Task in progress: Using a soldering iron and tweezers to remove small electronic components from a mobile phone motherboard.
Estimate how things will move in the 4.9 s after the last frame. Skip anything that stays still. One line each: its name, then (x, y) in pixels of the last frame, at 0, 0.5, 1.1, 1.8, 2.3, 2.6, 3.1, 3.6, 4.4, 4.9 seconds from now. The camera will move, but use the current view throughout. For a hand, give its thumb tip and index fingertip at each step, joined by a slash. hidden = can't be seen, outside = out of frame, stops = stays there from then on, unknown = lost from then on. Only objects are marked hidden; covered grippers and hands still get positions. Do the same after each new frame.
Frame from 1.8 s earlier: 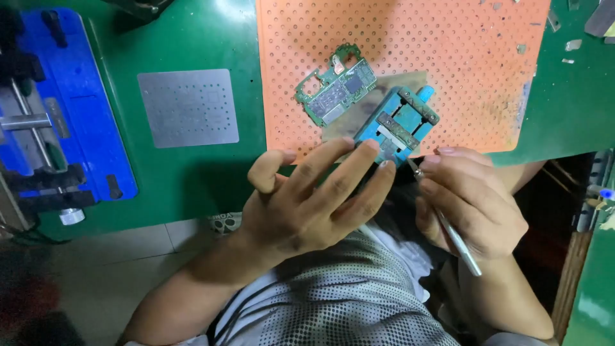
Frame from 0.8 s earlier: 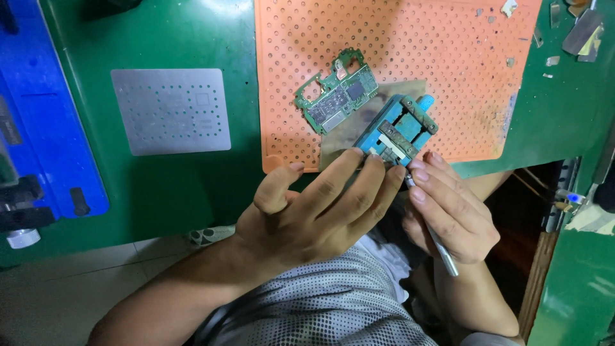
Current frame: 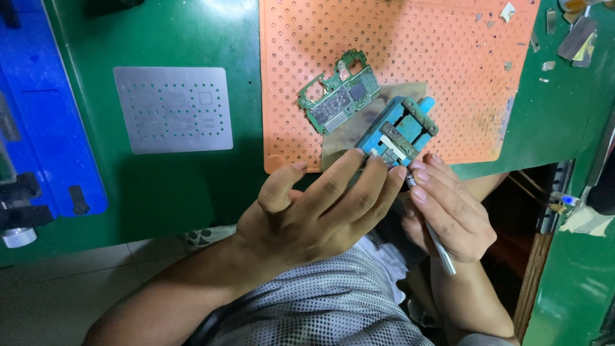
left hand: (387, 182)/(394, 169) (382, 183)/(396, 166) (383, 182)/(396, 169) (387, 184)/(397, 167) (387, 182)/(400, 166) (388, 184)/(398, 170) (387, 184)/(399, 168) (391, 187)/(399, 167) (393, 197)/(400, 161) (396, 202)/(402, 166)

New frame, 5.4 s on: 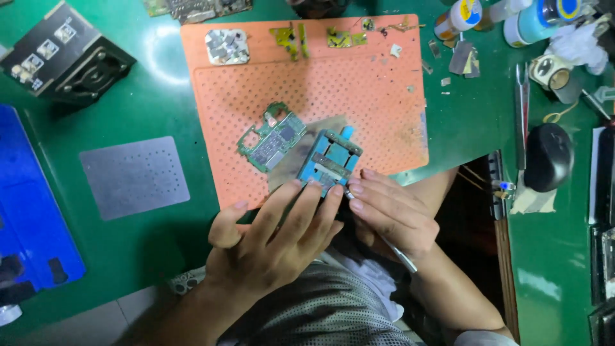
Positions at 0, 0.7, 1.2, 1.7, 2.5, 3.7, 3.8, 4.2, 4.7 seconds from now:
right hand: (355, 221)/(351, 204) (371, 229)/(366, 209) (356, 222)/(360, 206) (354, 224)/(357, 207) (356, 222)/(359, 205) (352, 218)/(355, 205) stops

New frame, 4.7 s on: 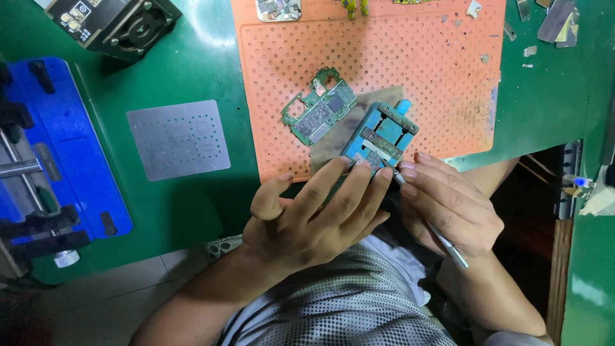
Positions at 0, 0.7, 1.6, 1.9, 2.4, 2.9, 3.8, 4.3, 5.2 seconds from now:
right hand: (400, 205)/(405, 190) (401, 206)/(405, 189) (404, 205)/(409, 193) (403, 204)/(408, 192) (403, 201)/(409, 190) (403, 204)/(408, 190) (402, 203)/(405, 189) (401, 204)/(405, 189) (414, 211)/(414, 192)

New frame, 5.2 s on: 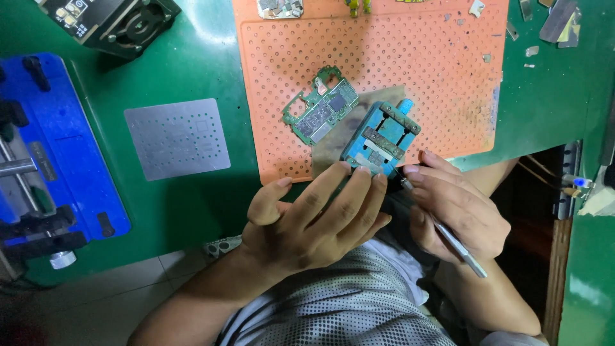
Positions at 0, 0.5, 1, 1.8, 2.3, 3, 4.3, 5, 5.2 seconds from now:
right hand: (416, 212)/(416, 193) (409, 212)/(406, 191) stops

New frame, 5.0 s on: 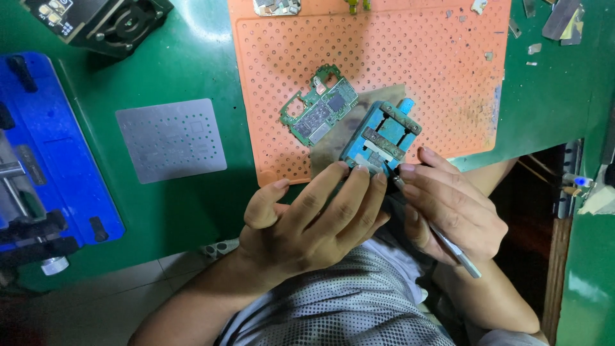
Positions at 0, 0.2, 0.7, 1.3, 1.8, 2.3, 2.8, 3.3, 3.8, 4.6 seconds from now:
small teal chip clamp: (381, 139) (381, 139) (380, 138) (380, 141) (382, 145) (395, 170) (391, 164) (398, 182) (391, 172) (389, 164)
silver precision knife: (430, 223) (430, 223) (430, 221) (430, 223) (448, 221) (465, 210) (464, 234) (472, 232) (452, 233) (437, 230)
left hand: (392, 214)/(380, 177) (392, 214)/(380, 176) (391, 214)/(379, 175) (384, 198)/(360, 175) (391, 194)/(353, 157) (362, 166)/(389, 151) (389, 190)/(380, 148) (370, 212)/(411, 139) (379, 197)/(381, 170) (381, 186)/(381, 178)
right hand: (406, 212)/(405, 193) (407, 212)/(405, 192) (406, 212)/(404, 192) (404, 214)/(403, 196) (429, 217)/(423, 193) (443, 207)/(438, 173) (450, 234)/(446, 197) (449, 221)/(446, 200) (426, 223)/(431, 206) (414, 214)/(415, 197)

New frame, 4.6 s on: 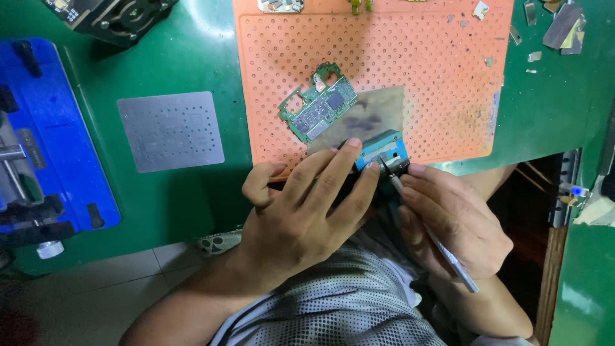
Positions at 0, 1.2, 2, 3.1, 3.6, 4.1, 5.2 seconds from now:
small teal chip clamp: (382, 160) (380, 159) (411, 185) (383, 152) stops
silver precision knife: (428, 227) (430, 228) (463, 257) (424, 230) stops
left hand: (374, 181)/(374, 173) (366, 173)/(373, 169) (380, 157)/(425, 140) (388, 220)/(383, 179) (386, 218)/(381, 178) (388, 219)/(382, 177) (388, 223)/(378, 179)
right hand: (406, 211)/(408, 194) (406, 214)/(407, 193) (445, 250)/(443, 223) (402, 229)/(406, 205) (400, 226)/(405, 203) stops

